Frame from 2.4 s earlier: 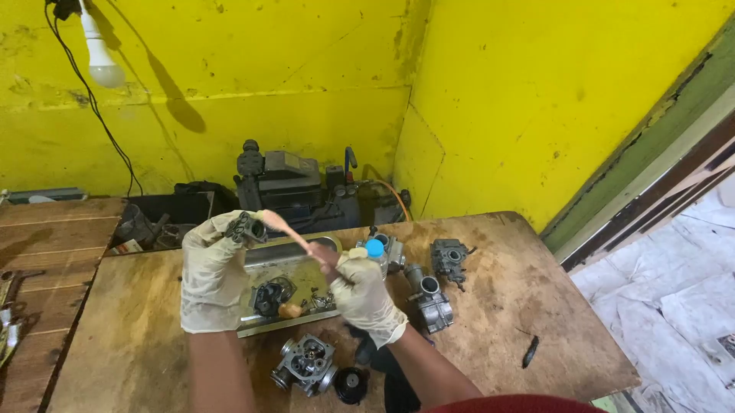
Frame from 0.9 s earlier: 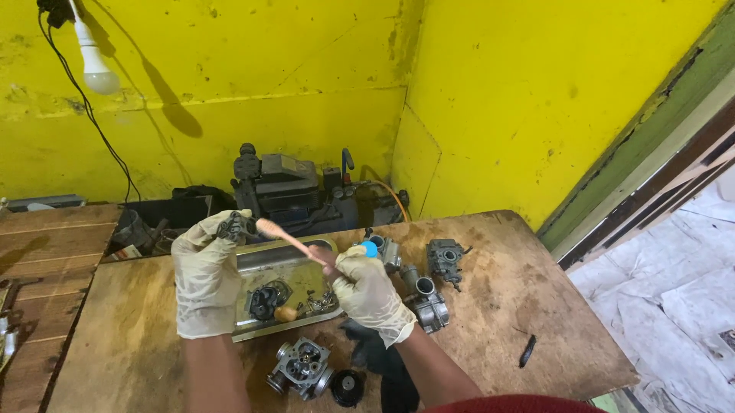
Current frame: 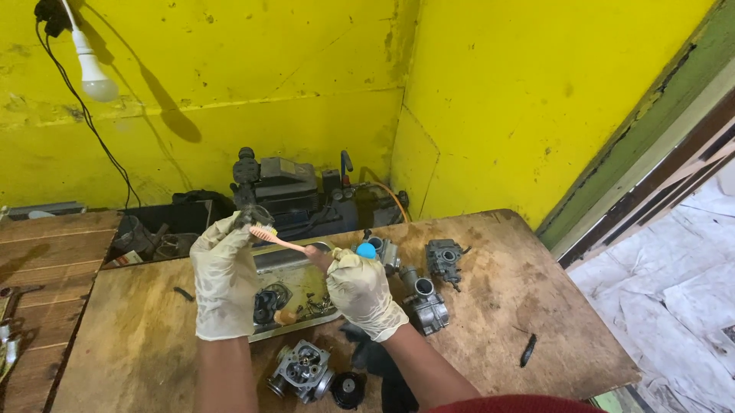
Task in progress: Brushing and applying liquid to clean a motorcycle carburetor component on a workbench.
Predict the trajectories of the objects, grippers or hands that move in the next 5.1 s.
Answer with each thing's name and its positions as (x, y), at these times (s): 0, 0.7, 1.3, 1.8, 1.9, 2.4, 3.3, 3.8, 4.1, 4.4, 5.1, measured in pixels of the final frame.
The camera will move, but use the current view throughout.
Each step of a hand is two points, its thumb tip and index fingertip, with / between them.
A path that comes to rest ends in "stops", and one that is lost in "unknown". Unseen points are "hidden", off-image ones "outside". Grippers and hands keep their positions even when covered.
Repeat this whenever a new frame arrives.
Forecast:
pink toothbrush: (294, 247) (297, 251) (313, 236) (307, 243) (307, 244) (314, 237) (303, 251) (302, 248) (315, 246) (326, 238) (351, 221)
small gray metal carburetor fitting: (253, 220) (240, 221) (251, 225) (256, 227) (256, 228) (256, 228) (233, 218) (258, 222) (257, 219) (279, 223) (335, 234)
left hand: (254, 226)/(244, 216) (241, 223)/(244, 221) (251, 225)/(260, 221) (248, 233)/(247, 224) (252, 236)/(249, 224) (251, 237)/(246, 224) (228, 224)/(230, 218) (262, 235)/(262, 220) (251, 222)/(252, 216) (308, 236)/(299, 225) (323, 243)/(318, 235)
right hand: (315, 267)/(330, 274) (311, 272)/(324, 258) (328, 257)/(322, 244) (329, 265)/(320, 252) (324, 264)/(315, 250) (332, 264)/(323, 253) (326, 269)/(320, 267) (340, 255)/(344, 246) (338, 259)/(353, 267) (328, 258)/(334, 241) (347, 245)/(354, 252)

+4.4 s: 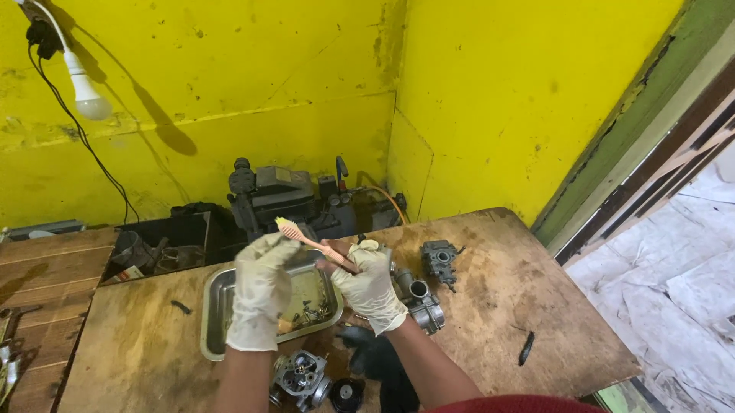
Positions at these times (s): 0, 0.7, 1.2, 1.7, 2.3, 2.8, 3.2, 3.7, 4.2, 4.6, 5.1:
pink toothbrush: (317, 245) (345, 227) (335, 225) (323, 226) (301, 244) (315, 238) (302, 245) (302, 248) (308, 246) (301, 260) (303, 248)
small gray metal carburetor fitting: (270, 233) (326, 242) (319, 249) (296, 236) (261, 230) (265, 231) (264, 234) (265, 236) (262, 233) (257, 230) (248, 229)
left hand: (299, 245)/(291, 234) (313, 251)/(309, 243) (325, 250)/(317, 232) (295, 239)/(288, 219) (261, 234)/(249, 219) (260, 234)/(250, 219) (262, 234)/(251, 218) (265, 237)/(256, 223) (254, 230)/(249, 223) (244, 229)/(240, 225) (239, 231)/(226, 225)
right hand: (320, 265)/(325, 249) (340, 251)/(347, 258) (328, 251)/(333, 260) (330, 249)/(327, 237) (324, 269)/(333, 283) (331, 261)/(344, 281) (330, 270)/(346, 285) (332, 268)/(353, 288) (337, 267)/(356, 286) (327, 272)/(344, 290) (338, 269)/(349, 288)

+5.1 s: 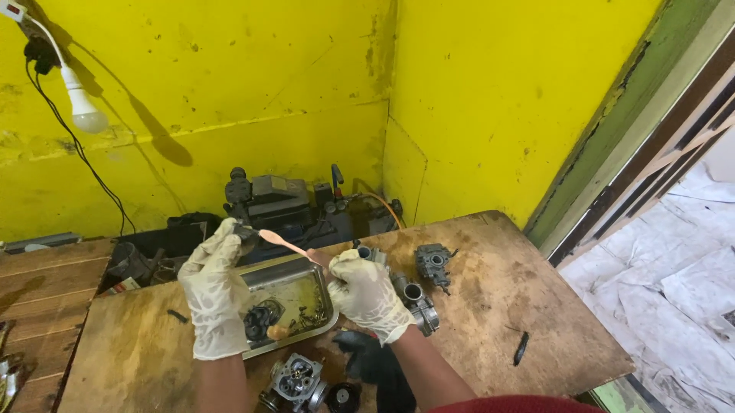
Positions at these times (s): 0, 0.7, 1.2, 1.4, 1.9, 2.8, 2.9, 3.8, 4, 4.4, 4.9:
pink toothbrush: (299, 251) (308, 303) (289, 307) (289, 307) (289, 307) (289, 307) (289, 307) (289, 307) (289, 307) (289, 307) hidden
small gray metal carburetor fitting: (245, 235) (231, 236) (265, 241) (274, 244) (288, 251) (301, 273) (292, 283) (240, 397) stops
left hand: (236, 237)/(224, 231) (225, 239)/(211, 233) (258, 236)/(244, 229) (273, 239)/(266, 239) (251, 235)/(277, 253) (229, 237)/(262, 257) (205, 238)/(243, 256) (115, 271)/(173, 265) (120, 271)/(168, 268) (114, 273)/(172, 262) (106, 272)/(168, 264)
right hand: (334, 273)/(345, 291) (315, 309)/(316, 303) (275, 272)/(284, 242) (285, 262)/(283, 244) (302, 250)/(302, 246) (310, 265)/(310, 269) (300, 273)/(302, 272) (288, 335)/(276, 341) (308, 308)/(311, 311) (311, 312)/(306, 311) (266, 323)/(264, 314)

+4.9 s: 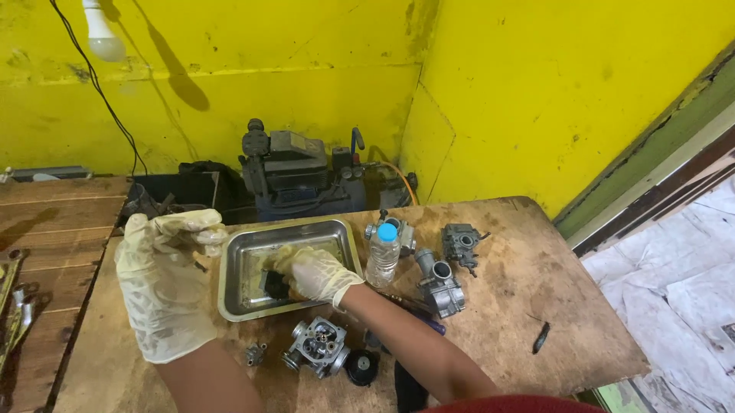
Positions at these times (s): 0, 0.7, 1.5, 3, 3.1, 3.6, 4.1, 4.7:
gray carburetor float bowl: (276, 285) (290, 255) (265, 263) (254, 293) (256, 279) (254, 248) (267, 258) (269, 241)
left hand: (132, 215)/(194, 214) (198, 205)/(233, 207) (163, 227)/(203, 218) (179, 242)/(199, 229) (169, 269)/(187, 256) (121, 305)/(145, 288) (169, 229)/(194, 216) (161, 223)/(187, 213)
right hand: (283, 284)/(281, 274) (299, 249)/(305, 247) (278, 259)/(281, 255) (267, 285)/(270, 279) (267, 279)/(271, 273) (289, 259)/(288, 251) (294, 263)/(299, 267) (288, 240)/(292, 248)

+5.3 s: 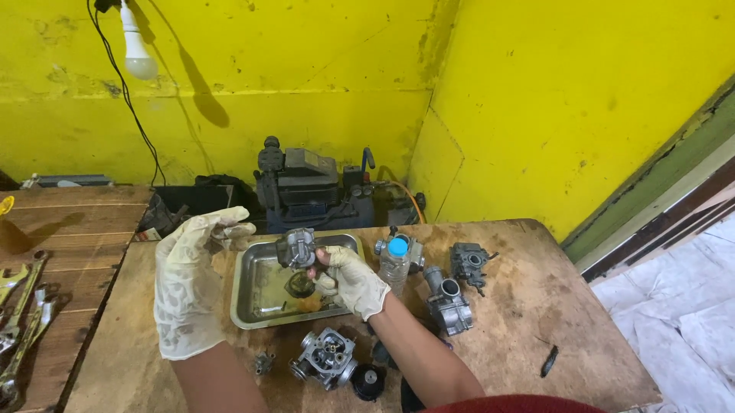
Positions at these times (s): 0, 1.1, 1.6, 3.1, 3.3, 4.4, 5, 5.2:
gray carburetor float bowl: (297, 249) (296, 259) (294, 253) (301, 224) (302, 230) (301, 234) (299, 240) (296, 243)
left hand: (221, 216)/(233, 221) (214, 215)/(228, 224) (223, 214)/(232, 226) (304, 247)/(283, 193) (319, 258)/(304, 202) (315, 261)/(303, 203) (310, 261)/(304, 209) (313, 261)/(302, 209)
right hand: (316, 251)/(311, 260) (321, 266)/(317, 259) (307, 269)/(317, 271) (313, 244)/(319, 234) (314, 246)/(318, 239) (317, 253)/(312, 250) (301, 259)/(301, 255) (303, 261)/(303, 259)

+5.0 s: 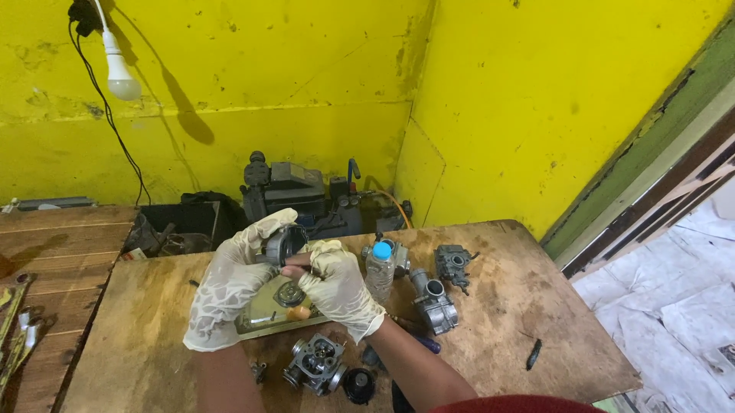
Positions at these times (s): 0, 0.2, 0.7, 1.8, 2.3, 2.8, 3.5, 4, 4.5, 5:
gray carburetor float bowl: (285, 247) (283, 250) (177, 256) outside outside outside (292, 336) (292, 285) (280, 285) (274, 287)
thin black rubber gasket: (294, 247) (292, 250) hidden outside stops
clear plastic bottle with blue cap: (380, 272) (380, 272) (380, 272) (380, 272) (380, 272) (376, 267) (350, 270) (341, 278) (340, 274) (337, 270)
left hand: (297, 268)/(289, 217) (300, 267)/(287, 218) (196, 267)/(167, 222) outside unknown
right hand: (288, 265)/(287, 261) (290, 267)/(289, 265) (297, 316)/(298, 318) outside (381, 359)/(399, 328) (361, 281)/(397, 259) (356, 282)/(371, 267) (349, 278)/(352, 275) (344, 278)/(346, 270) (347, 267)/(349, 269)

